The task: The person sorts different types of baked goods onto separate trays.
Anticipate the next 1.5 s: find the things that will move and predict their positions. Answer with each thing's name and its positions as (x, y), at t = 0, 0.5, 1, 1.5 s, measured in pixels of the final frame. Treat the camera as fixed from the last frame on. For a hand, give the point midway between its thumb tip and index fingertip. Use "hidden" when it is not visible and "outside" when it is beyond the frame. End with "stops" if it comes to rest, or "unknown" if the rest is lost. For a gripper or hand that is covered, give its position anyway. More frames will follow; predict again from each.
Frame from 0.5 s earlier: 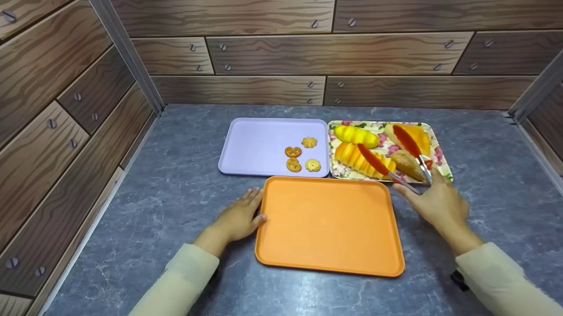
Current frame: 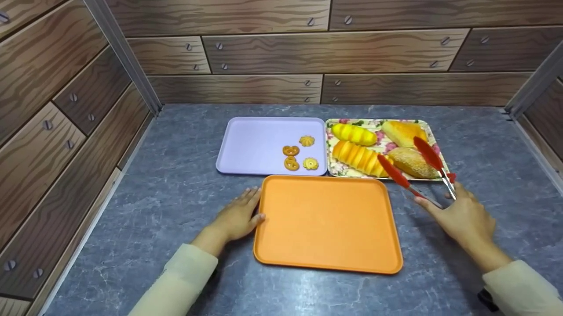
red-tipped metal tongs: (438, 168) (451, 183) (452, 195) (451, 206)
right hand: (441, 193) (451, 211) (455, 226) (457, 234)

